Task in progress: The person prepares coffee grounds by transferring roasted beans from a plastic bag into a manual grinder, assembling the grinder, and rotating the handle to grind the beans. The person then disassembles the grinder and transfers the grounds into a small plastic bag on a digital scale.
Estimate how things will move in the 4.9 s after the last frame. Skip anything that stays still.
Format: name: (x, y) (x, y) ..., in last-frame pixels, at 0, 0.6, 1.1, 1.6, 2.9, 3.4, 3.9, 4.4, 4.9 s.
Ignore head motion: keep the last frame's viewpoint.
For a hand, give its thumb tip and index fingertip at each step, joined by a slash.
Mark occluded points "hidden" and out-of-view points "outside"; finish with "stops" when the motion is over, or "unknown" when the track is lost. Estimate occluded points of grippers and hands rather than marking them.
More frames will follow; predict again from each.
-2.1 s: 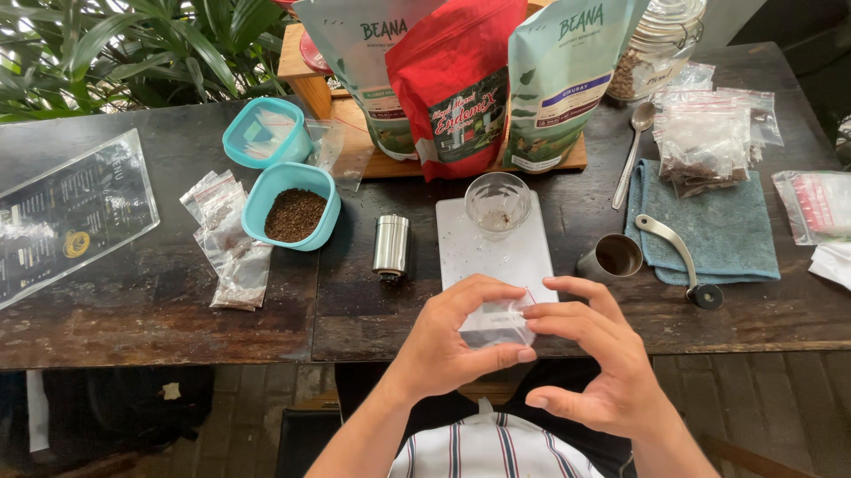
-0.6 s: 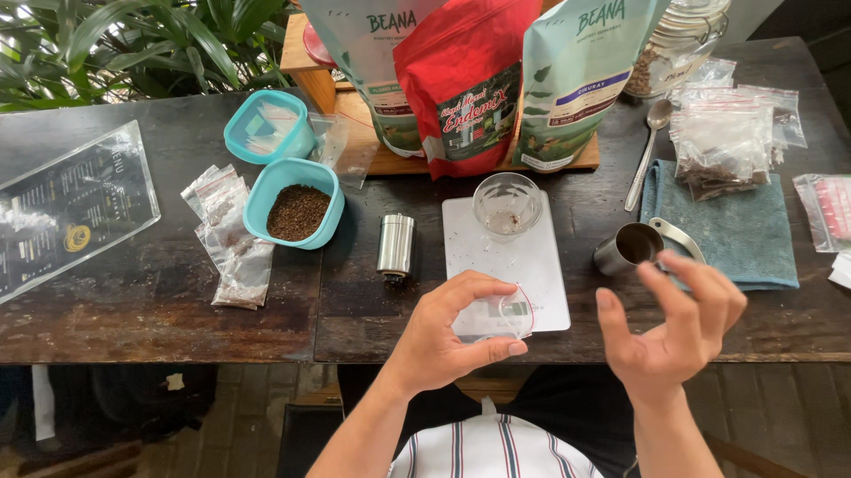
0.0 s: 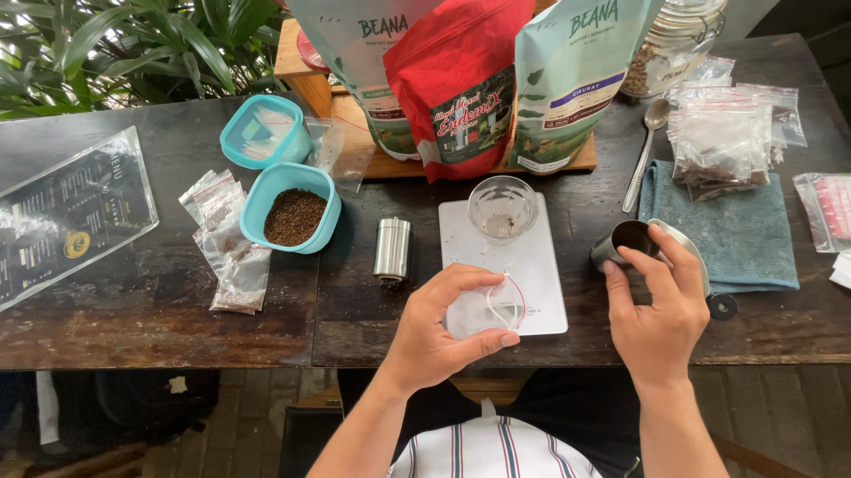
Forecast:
small clear zip bag: (485, 308) (480, 299) (493, 309) (520, 329) (491, 300) (501, 309) (509, 302) stops
steel grinder catch cup: (625, 246) (625, 246) (625, 246) (625, 246) (636, 260) (633, 281) (601, 324) (585, 343) (562, 352)
left hand: (513, 339)/(499, 282) (470, 316)/(494, 277) (517, 338)/(509, 285) (544, 357)/(540, 307) (520, 331)/(501, 265) (529, 343)/(507, 276) (544, 334)/(516, 267) (550, 333)/(517, 263) (550, 330)/(514, 257)
right hand: (615, 257)/(624, 249) (615, 259)/(640, 245) (585, 324)/(605, 291) (516, 376)/(515, 330) (598, 257)/(638, 225) (588, 268)/(631, 242) (589, 296)/(587, 261) (570, 280)/(544, 267) (555, 282)/(530, 267)

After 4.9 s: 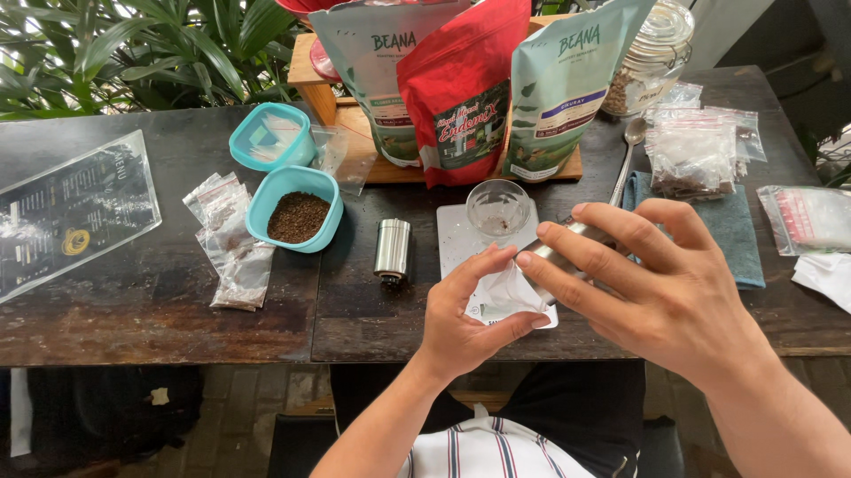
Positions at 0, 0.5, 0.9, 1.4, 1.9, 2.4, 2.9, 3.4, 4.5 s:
right hand: (547, 267)/(526, 252) (551, 270)/(534, 261) (551, 273)/(533, 262) (555, 282)/(534, 265) (572, 277)/(554, 249) (578, 303)/(560, 227) (573, 277)/(535, 196) (566, 288)/(537, 196) (581, 303)/(565, 220)

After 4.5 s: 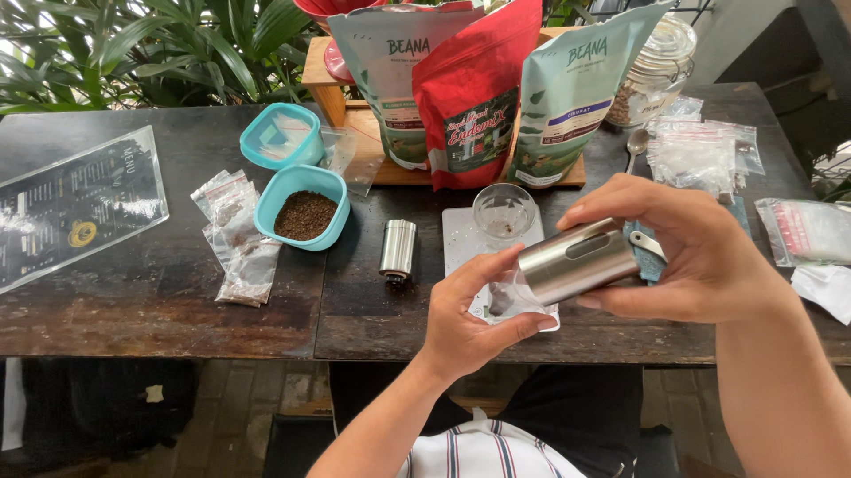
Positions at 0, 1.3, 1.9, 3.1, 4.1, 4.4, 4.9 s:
steel grinder catch cup: (577, 262) (574, 264) (590, 245) stops
left hand: (550, 323)/(520, 248) (545, 320)/(515, 247) (540, 307)/(502, 238) (525, 300)/(491, 238) (508, 280)/(501, 278) (508, 282)/(504, 279) (500, 276)/(498, 282)
right hand: (586, 303)/(574, 222) (580, 302)/(572, 228) (574, 268)/(605, 231) (537, 284)/(536, 281) (525, 282)/(525, 285) (519, 286)/(520, 292) (511, 283)/(513, 290)

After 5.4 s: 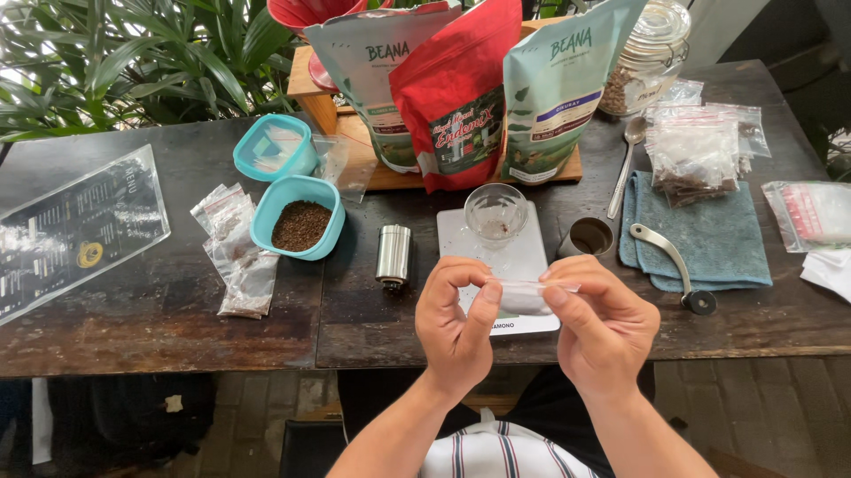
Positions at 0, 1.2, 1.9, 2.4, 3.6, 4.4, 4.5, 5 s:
small clear zip bag: (519, 296) (738, 111) (714, 134) (691, 151) stops
steel grinder catch cup: (586, 240) (586, 240) (586, 240) (586, 240) (586, 240) (580, 293) (531, 307) (483, 327)
steel grinder body: (392, 255) (392, 255) (392, 255) (392, 255) (392, 255) (402, 261) (416, 268) (449, 297)
left hand: (493, 283)/(491, 288) (716, 69)/(706, 83) (677, 129)/(669, 111) outside (515, 396)/(535, 314) (413, 271)/(382, 225) (423, 286)/(393, 227) (468, 330)/(430, 255)
right hand: (551, 290)/(552, 292) (747, 115)/(753, 116) (704, 147)/(736, 129) outside (584, 347)/(494, 273) (533, 292)/(579, 258) (500, 316)/(524, 276) (442, 344)/(467, 273)

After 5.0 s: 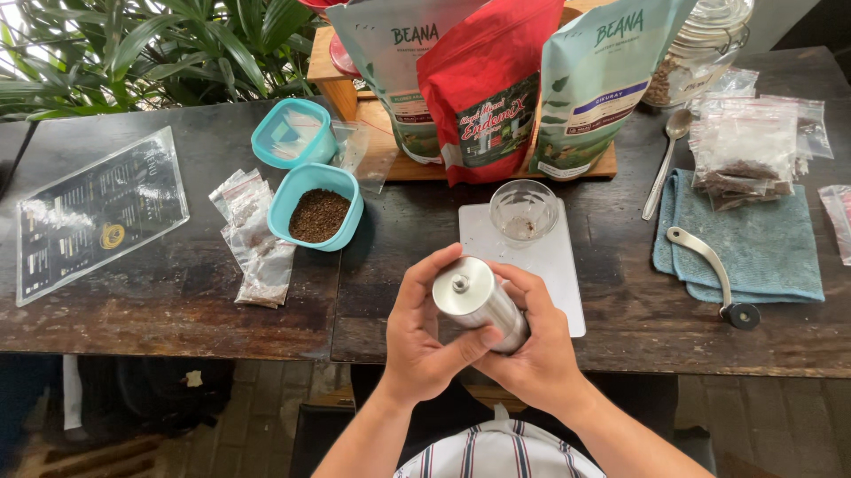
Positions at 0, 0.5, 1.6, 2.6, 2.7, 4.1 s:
steel grinder catch cup: (507, 329) (505, 353) (513, 362) (508, 358) (502, 344) (506, 354)
steel grinder body: (473, 299) (465, 321) (473, 335) (467, 340) (433, 330) (471, 338)
left hand: (493, 336)/(455, 253) (507, 353)/(488, 284) (515, 365)/(489, 307) (516, 336)/(476, 305) (498, 326)/(447, 296) (524, 383)/(503, 255)
right hand: (463, 344)/(491, 271) (473, 372)/(490, 267) (474, 384)/(488, 353) (466, 359)/(467, 323) (470, 351)/(483, 326) (458, 376)/(471, 349)

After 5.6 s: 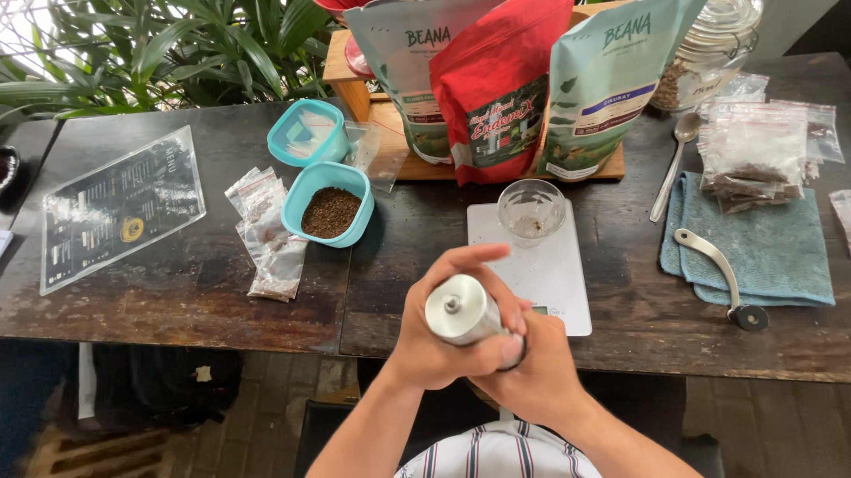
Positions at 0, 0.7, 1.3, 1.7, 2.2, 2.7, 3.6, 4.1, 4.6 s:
steel grinder catch cup: (509, 351) (513, 345) (514, 337) (510, 335) hidden hidden (421, 239) stops
steel grinder body: (465, 312) (470, 307) (468, 316) (470, 322) (462, 323) (476, 326) (412, 215) stops
left hand: (519, 341)/(505, 249) (522, 337)/(500, 261) (526, 330)/(487, 259) (528, 340)/(494, 272) (524, 340)/(483, 274) (531, 340)/(494, 288) (450, 234)/(414, 211) (458, 251)/(393, 199) (484, 437)/(500, 358)
right hand: (465, 357)/(485, 347) (480, 361)/(491, 338) (484, 338)/(496, 314) (466, 348)/(465, 316) (459, 362)/(463, 332) (474, 355)/(475, 345) (456, 278)/(457, 252) (457, 281)/(451, 271) (490, 327)/(404, 280)

